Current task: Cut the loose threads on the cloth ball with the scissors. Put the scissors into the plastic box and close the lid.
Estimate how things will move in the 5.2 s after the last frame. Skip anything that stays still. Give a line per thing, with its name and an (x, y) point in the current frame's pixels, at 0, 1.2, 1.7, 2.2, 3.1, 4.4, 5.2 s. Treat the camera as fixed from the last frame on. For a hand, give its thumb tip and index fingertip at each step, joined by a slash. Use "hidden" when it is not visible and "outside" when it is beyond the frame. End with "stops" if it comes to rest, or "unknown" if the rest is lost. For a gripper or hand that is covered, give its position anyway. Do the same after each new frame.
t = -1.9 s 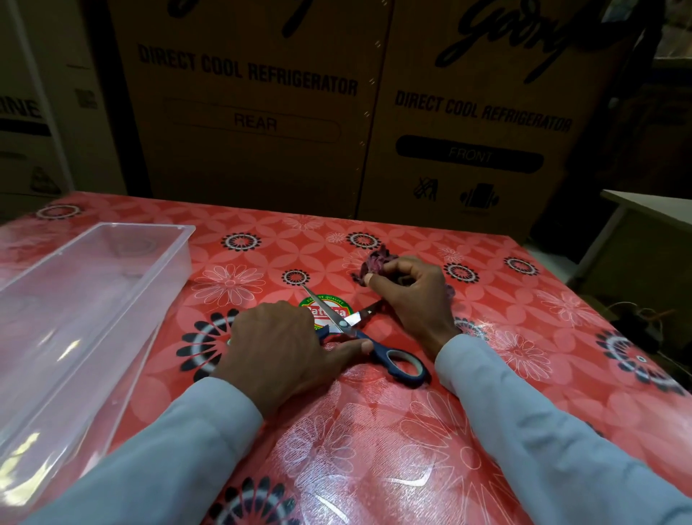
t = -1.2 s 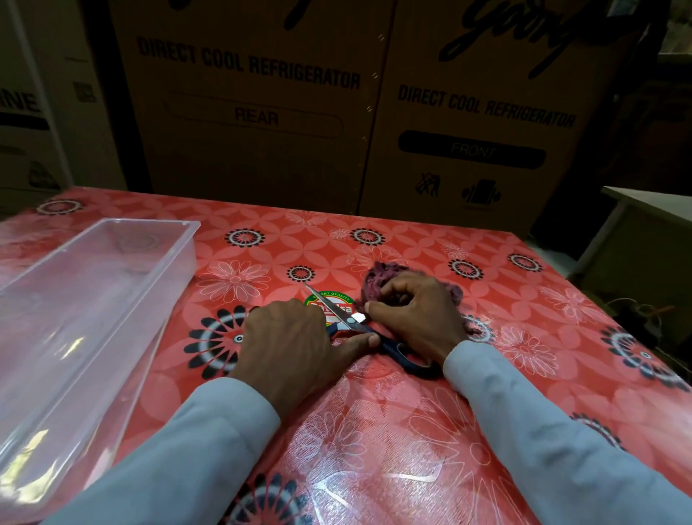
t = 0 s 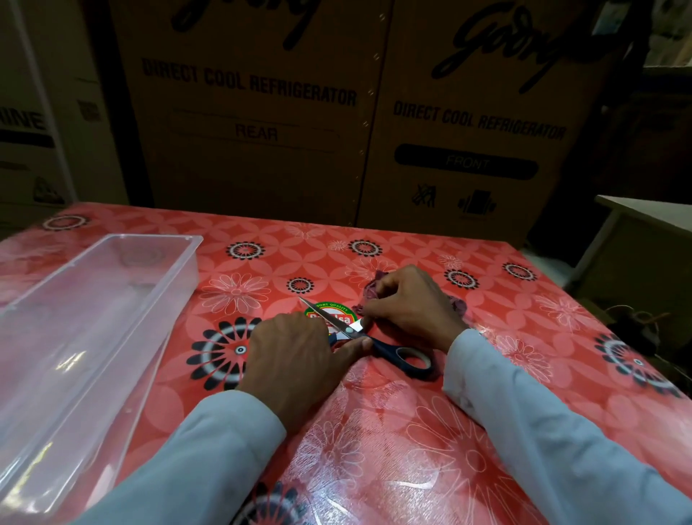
blue-handled scissors: (348, 331) (348, 330) (335, 325) (332, 325) (351, 282) (339, 283) (153, 264)
maroon cloth ball: (389, 287) (425, 278) (404, 277) (376, 269) (408, 281) stops
left hand: (376, 339)/(309, 355) (364, 326)/(309, 350) (329, 329)/(315, 348) (328, 329)/(316, 349) (349, 289)/(337, 320) (347, 289)/(353, 294) (131, 297)/(142, 296)
right hand: (362, 310)/(374, 314) (397, 286)/(402, 289) (380, 288)/(385, 290) (349, 278)/(351, 278) (364, 312)/(360, 323) (352, 329)/(341, 316) (188, 306)/(195, 282)

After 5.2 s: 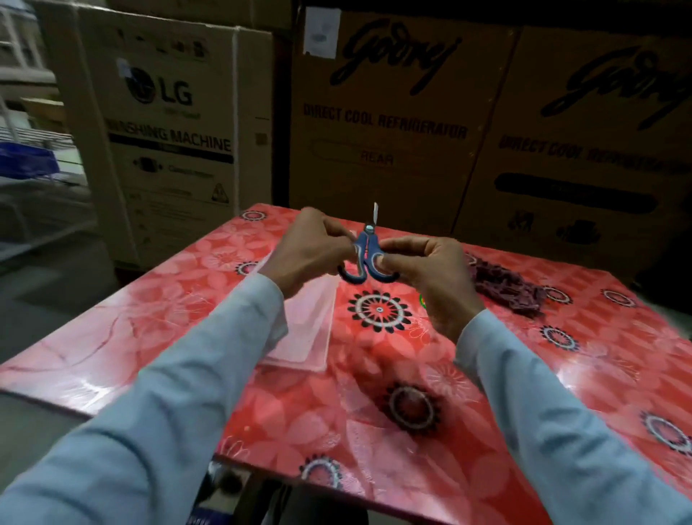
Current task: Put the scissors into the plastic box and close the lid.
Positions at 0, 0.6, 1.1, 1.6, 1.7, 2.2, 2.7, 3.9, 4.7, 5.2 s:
blue-handled scissors: (369, 237) (296, 271) (294, 286) (340, 279) (366, 285) (401, 304) hidden (403, 307) stops
clear plastic box: (301, 308) (301, 308) (301, 308) (346, 285) (371, 291) (411, 311) (413, 319) stops
clear plastic lid: (299, 333) (299, 333) (299, 333) (299, 333) (299, 333) (299, 333) (299, 333) (381, 263) (418, 288) (415, 289)
left hand: (351, 254)/(364, 253) (282, 271)/(284, 269) (263, 272)/(277, 233) (312, 268)/(330, 246) (340, 275)/(353, 255) (388, 279)/(378, 261) (261, 280)/(250, 274) (340, 282)/(356, 277) (400, 293)/(402, 271) (403, 302)/(399, 279)
right hand: (378, 264)/(380, 252) (296, 287)/(299, 279) (307, 277)/(321, 245) (377, 273)/(362, 254) (405, 281)/(388, 258) (438, 296)/(428, 269) (313, 254)/(319, 237) (409, 267)/(417, 236) (468, 313)/(454, 294) (460, 312)/(455, 293)

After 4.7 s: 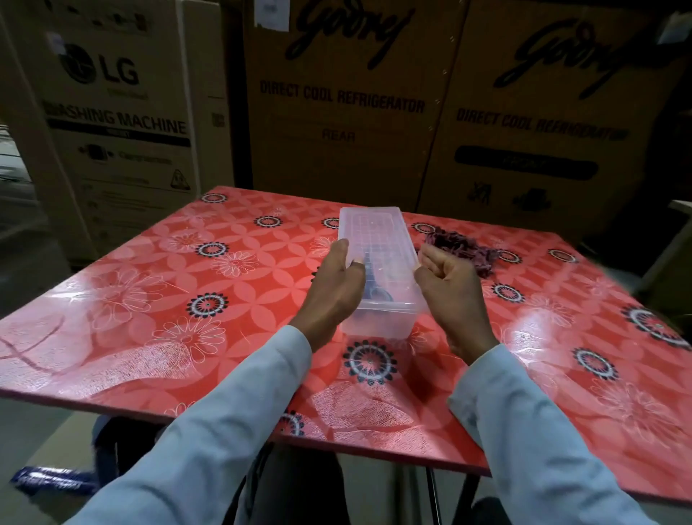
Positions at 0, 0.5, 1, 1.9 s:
left hand: (357, 258)/(359, 237) (360, 266)/(356, 245) (356, 225)/(344, 199) (367, 225)/(352, 204)
right hand: (421, 272)/(408, 255) (413, 271)/(410, 256) (390, 233)/(402, 210) (382, 229)/(390, 205)

